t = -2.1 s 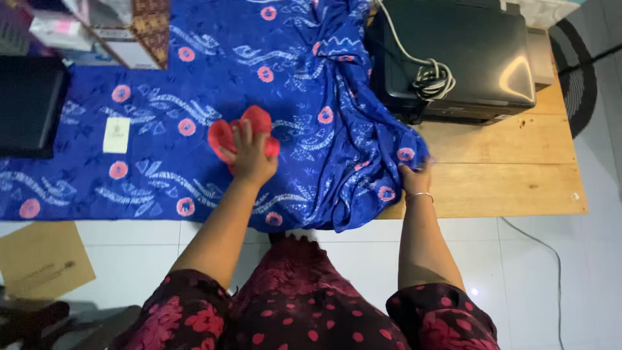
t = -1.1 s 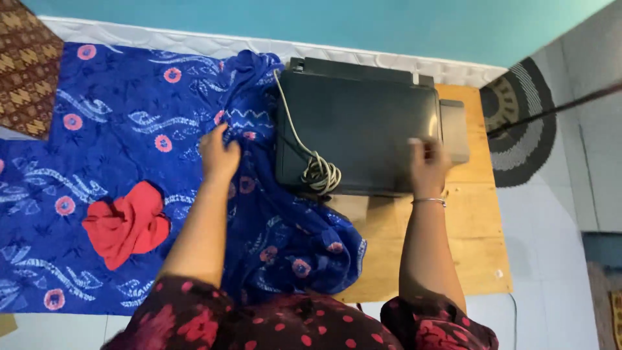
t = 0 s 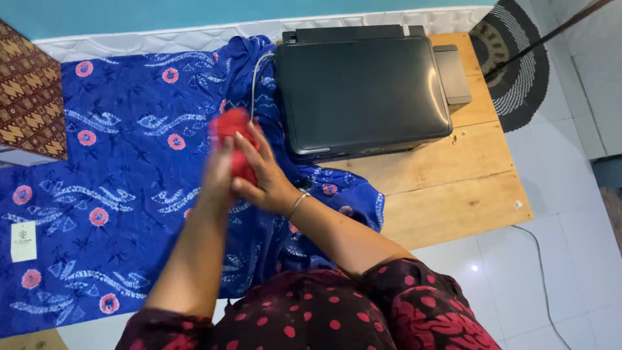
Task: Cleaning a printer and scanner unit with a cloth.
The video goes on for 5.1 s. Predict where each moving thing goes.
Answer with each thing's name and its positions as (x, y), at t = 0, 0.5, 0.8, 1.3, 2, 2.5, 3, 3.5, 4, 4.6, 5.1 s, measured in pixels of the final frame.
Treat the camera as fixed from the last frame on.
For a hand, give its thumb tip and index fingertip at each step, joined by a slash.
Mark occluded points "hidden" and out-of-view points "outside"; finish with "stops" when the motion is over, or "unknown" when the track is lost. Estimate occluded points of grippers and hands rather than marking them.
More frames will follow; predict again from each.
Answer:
red cleaning cloth: (233, 146) (382, 111) (407, 76) (407, 30) (289, 51) (296, 50) (396, 2) (360, 34) (411, 27) (427, 25) (425, 24)
left hand: (225, 140)/(233, 124) (302, 112)/(284, 94) (294, 100)/(277, 85) (308, 89)/(284, 66) (312, 89)/(284, 62) (311, 87)/(285, 59) (311, 87)/(285, 60) (314, 87)/(294, 66) stops
right hand: (231, 182)/(236, 137) (371, 131)/(370, 118) (399, 102)/(398, 99) (392, 46)/(392, 37) (294, 41)/(293, 31) (296, 46)/(293, 38) (402, 14)/(403, 2) (359, 54)/(354, 37) (405, 39)/(407, 36) (438, 50)/(435, 41) (444, 30)/(453, 33)

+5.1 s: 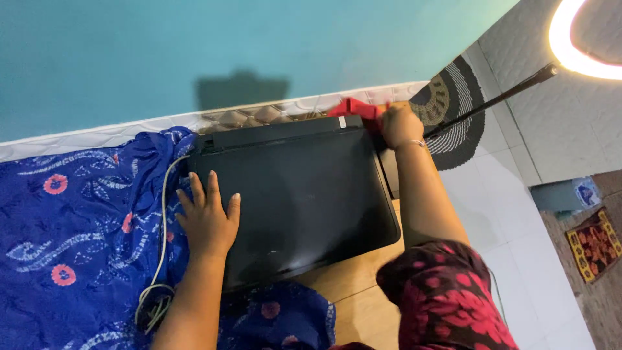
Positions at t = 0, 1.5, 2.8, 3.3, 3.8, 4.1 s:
red cleaning cloth: (362, 112) (388, 154) (388, 181) (434, 232) (391, 228) (380, 238)
black scanner lid: (294, 207) (294, 207) (294, 207) (294, 207) (299, 190) (307, 183)
left hand: (238, 198)/(212, 175) (236, 197)/(210, 173) (326, 272)/(318, 229) (324, 270)/(334, 238) (333, 243)/(338, 210) (344, 233)/(343, 202)
right hand: (382, 113)/(392, 115) (385, 176)/(385, 156) (385, 164)/(388, 158) (456, 231)/(445, 209) (374, 253)/(375, 236) (355, 266)/(356, 250)

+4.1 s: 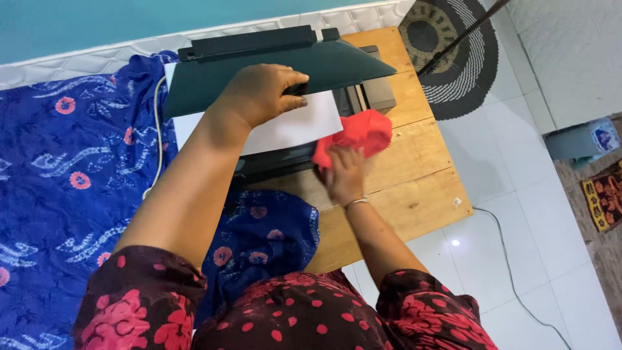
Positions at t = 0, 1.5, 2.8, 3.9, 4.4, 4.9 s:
red cleaning cloth: (355, 138) (356, 152) (211, 105) (209, 93) (320, 67) (202, 153)
blue floral tablecloth: (107, 199) (55, 181) (44, 231) stops
black scanner lid: (277, 73) outside (89, 83) stops
white sheet of paper: (277, 126) (277, 126) (36, 118) (46, 145) (57, 145) (69, 138)
left hand: (305, 106)/(305, 79) outside (14, 186)/outside (10, 202)/outside (20, 203)/(5, 186) (21, 199)/(12, 182)
right hand: (333, 166)/(333, 149) (372, 133)/(368, 128) (204, 115)/(211, 81) (193, 85)/(195, 58) (313, 53)/(325, 36) (197, 157)/(191, 126)

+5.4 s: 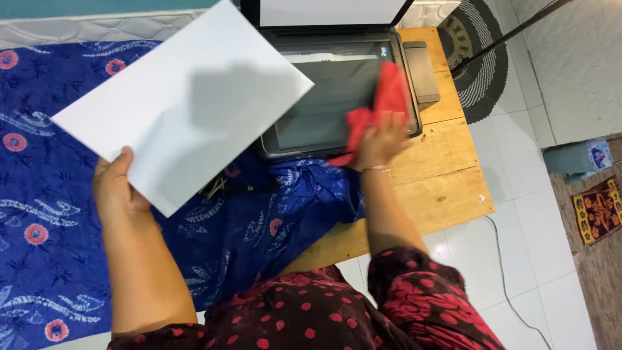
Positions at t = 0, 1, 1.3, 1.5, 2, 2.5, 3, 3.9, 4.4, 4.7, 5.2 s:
red cleaning cloth: (379, 109) (320, 150) (405, 123) (355, 128) (339, 164) (312, 173) (292, 178) (331, 164) (327, 171) (355, 175) (358, 178)
white sheet of paper: (187, 109) (218, 115) (218, 113) (230, 111) (233, 111) (247, 109) (245, 108) (274, 101) (291, 101) (330, 97) (333, 91)
left hand: (129, 149)/(124, 133) (156, 140)/(156, 126) (153, 139)/(153, 123) (164, 133)/(166, 119) (165, 131)/(166, 115) (179, 125)/(181, 111) (176, 125)/(178, 112) (211, 117)/(211, 105) (228, 112)/(228, 99) (274, 88)/(265, 79) (306, 99)/(298, 80)
right hand: (368, 126)/(381, 109) (325, 160)/(323, 142) (391, 138)/(404, 123) (332, 148)/(347, 137) (344, 165)/(352, 159) (318, 173)/(327, 159) (293, 179)/(299, 171) (333, 170)/(336, 168) (337, 173)/(340, 170) (369, 179)/(372, 167) (372, 181)/(370, 166)

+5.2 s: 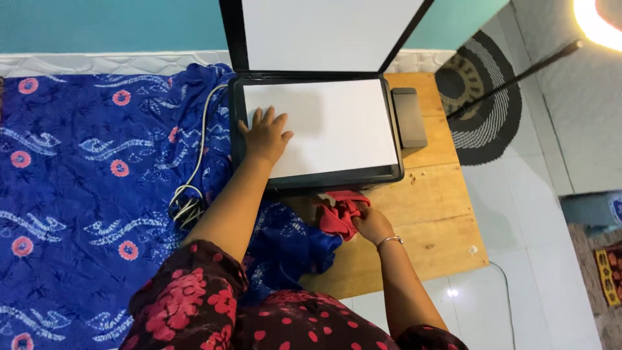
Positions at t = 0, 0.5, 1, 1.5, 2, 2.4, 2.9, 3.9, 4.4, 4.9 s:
red cleaning cloth: (341, 214) (340, 214) (349, 221) (348, 235) (388, 141) (375, 118) (261, 111) (360, 69) (257, 79) (370, 91)
black scanner lid: (326, 35) (326, 35) (327, 35) (315, 139) (311, 144) stops
narrow black paper feed flap: hidden hidden hidden (305, 76) (305, 76) (313, 69) (310, 61) (262, 56) stops
left hand: (290, 135)/(285, 116) (288, 129)/(280, 104) outside (247, 190)/(252, 183) (263, 116)/(260, 94) (268, 74)/(268, 67) (259, 64)/(265, 64) (264, 102)/(264, 92) (250, 93)/(224, 63) (241, 99)/(223, 62)
right hand: (354, 219)/(356, 203) (354, 217)/(353, 204) (370, 215)/(368, 207) (370, 224)/(366, 217) (402, 145)/(409, 135) (372, 128)/(385, 111) (259, 106)/(264, 98) (360, 80)/(362, 79) (244, 97)/(237, 83) (349, 96)/(353, 87)

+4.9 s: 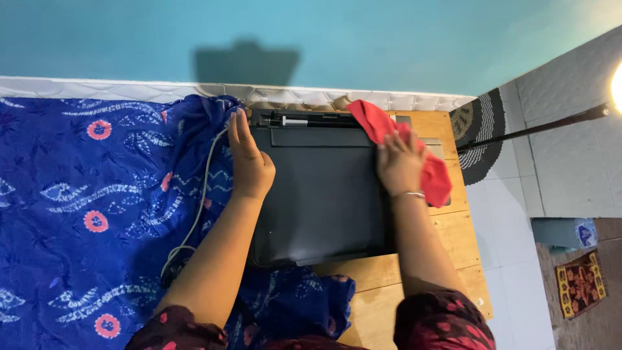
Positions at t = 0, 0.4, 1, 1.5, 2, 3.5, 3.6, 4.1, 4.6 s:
red cleaning cloth: (400, 146) (317, 143) (357, 93) (285, 137) (283, 140) (415, 131) (433, 136) (437, 158) (414, 124)
left hand: (255, 150)/(240, 113) (259, 143)/(232, 115) (249, 154)/(223, 118) (250, 151)/(223, 117) (248, 153)/(221, 120) (255, 152)/(223, 119) (256, 152)/(225, 119) (253, 149)/(229, 115) (268, 144)/(249, 115)
right hand: (376, 148)/(380, 138) (299, 158)/(296, 138) (308, 113)/(309, 109) (268, 112)/(250, 101) (270, 123)/(273, 114) (362, 114)/(370, 115) (379, 114)/(387, 117) (422, 186)/(425, 184) (413, 130)/(418, 128)

